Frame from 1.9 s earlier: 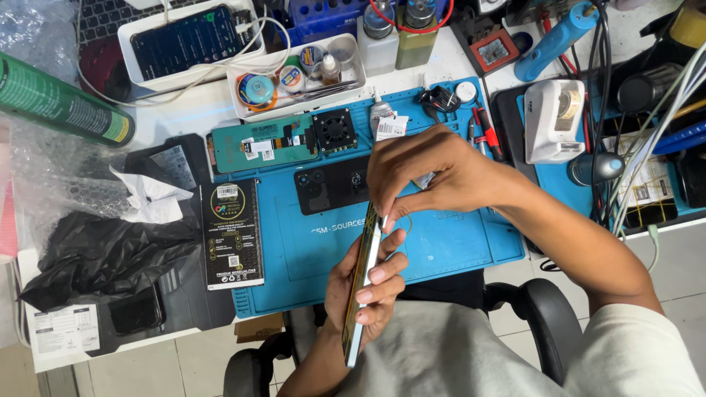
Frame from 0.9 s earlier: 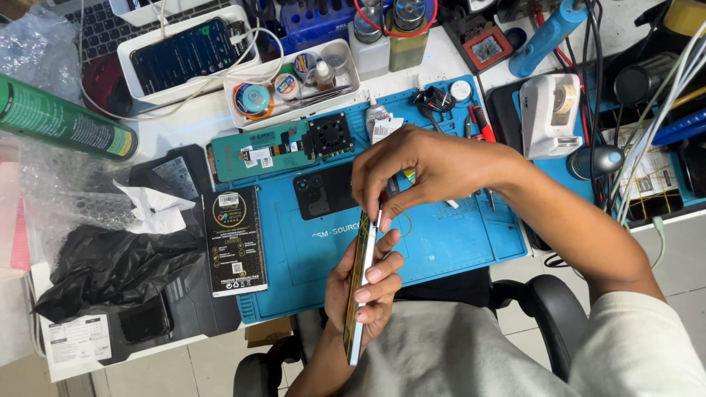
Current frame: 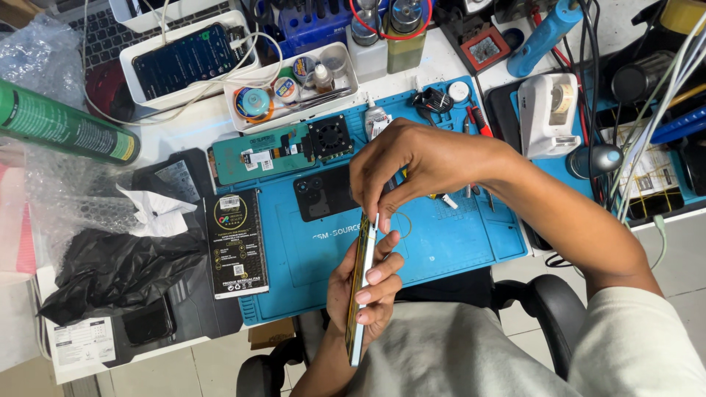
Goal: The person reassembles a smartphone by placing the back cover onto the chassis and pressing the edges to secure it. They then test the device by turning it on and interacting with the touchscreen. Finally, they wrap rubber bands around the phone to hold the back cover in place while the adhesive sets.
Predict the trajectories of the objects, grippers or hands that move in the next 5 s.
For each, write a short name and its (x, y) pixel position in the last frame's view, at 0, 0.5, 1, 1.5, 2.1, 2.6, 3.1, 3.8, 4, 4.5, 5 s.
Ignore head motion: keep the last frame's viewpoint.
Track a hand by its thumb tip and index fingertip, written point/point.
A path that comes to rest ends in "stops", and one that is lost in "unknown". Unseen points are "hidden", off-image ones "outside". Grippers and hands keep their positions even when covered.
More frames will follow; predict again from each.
smartphone wrapped in yellow rubber bands: (362, 285) (357, 292) (357, 303) (359, 302) (360, 285) (363, 270) (349, 238) (403, 230) (406, 217) (411, 208) (411, 208)
small white SIM card: hidden hidden hidden hidden (307, 220) (307, 220) (307, 220) (307, 220) (307, 221) (313, 221) (329, 230)
small SIM tray: hidden hidden hidden (378, 235) hidden hidden hidden (360, 259) (361, 237) (364, 225) (363, 224)
left hand: (362, 239)/(398, 238) (363, 238)/(396, 238) (367, 245)/(403, 253) (363, 246)/(405, 253) (362, 238)/(408, 237) (346, 232)/(383, 234) (304, 245)/(335, 211) (318, 225)/(309, 210) (321, 226)/(310, 217) (317, 226)/(308, 224) (360, 238)/(346, 216)
right hand: (383, 227)/(373, 219) (378, 233)/(365, 227) (393, 237)/(381, 230) (399, 236)/(393, 229) (394, 228)/(375, 215) (380, 236)/(359, 182) (405, 249)/(357, 246) (420, 266)/(429, 209) (420, 250)/(437, 196) (422, 245)/(445, 190) (419, 245)/(446, 193)

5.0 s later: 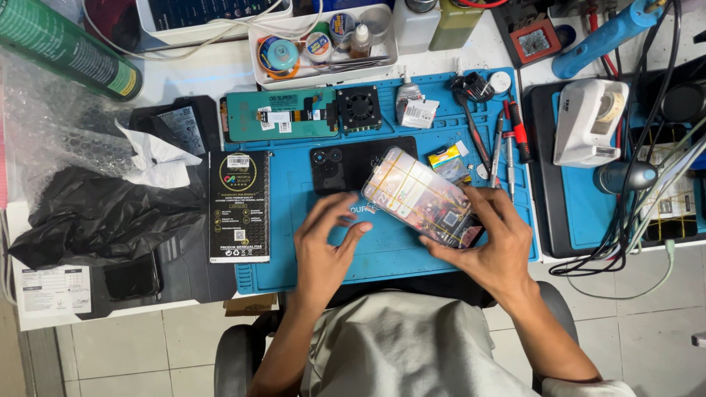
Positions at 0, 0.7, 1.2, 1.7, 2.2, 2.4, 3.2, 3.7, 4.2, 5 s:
small white SIM card: (338, 209) (362, 226) (362, 226) (362, 226) (362, 226) (362, 226) (368, 211) (368, 219) (367, 227) (368, 230)
small SIM tray: (372, 207) (374, 198) (373, 199) (373, 199) (375, 199) (379, 195) (373, 206) (366, 223) (367, 231) (368, 233)
left hand: (367, 222)/(356, 197) (379, 205)/(366, 192) (377, 203)/(364, 191) (375, 203)/(364, 191) (369, 225)/(357, 208) (363, 232)/(356, 216) (360, 214)/(356, 207) (360, 220)/(344, 191) (362, 229)/(355, 186) (368, 232)/(354, 185)

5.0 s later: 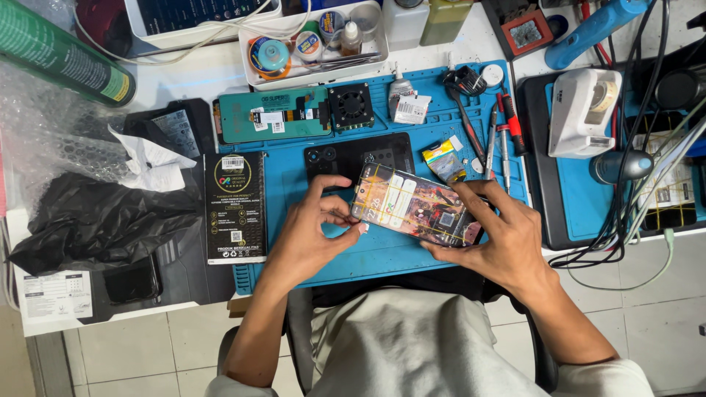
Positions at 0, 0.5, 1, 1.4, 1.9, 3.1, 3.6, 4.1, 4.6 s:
small white SIM card: (364, 227) (364, 233) (363, 231) (361, 229) (349, 220) (360, 218) stops
left hand: (364, 229)/(349, 182) (367, 236)/(355, 197) (366, 236)/(355, 196) (361, 232)/(351, 197) (346, 220)/(340, 202) (353, 217)/(337, 208) (355, 216)/(348, 209) (354, 215)/(350, 210) (351, 216)/(358, 209)

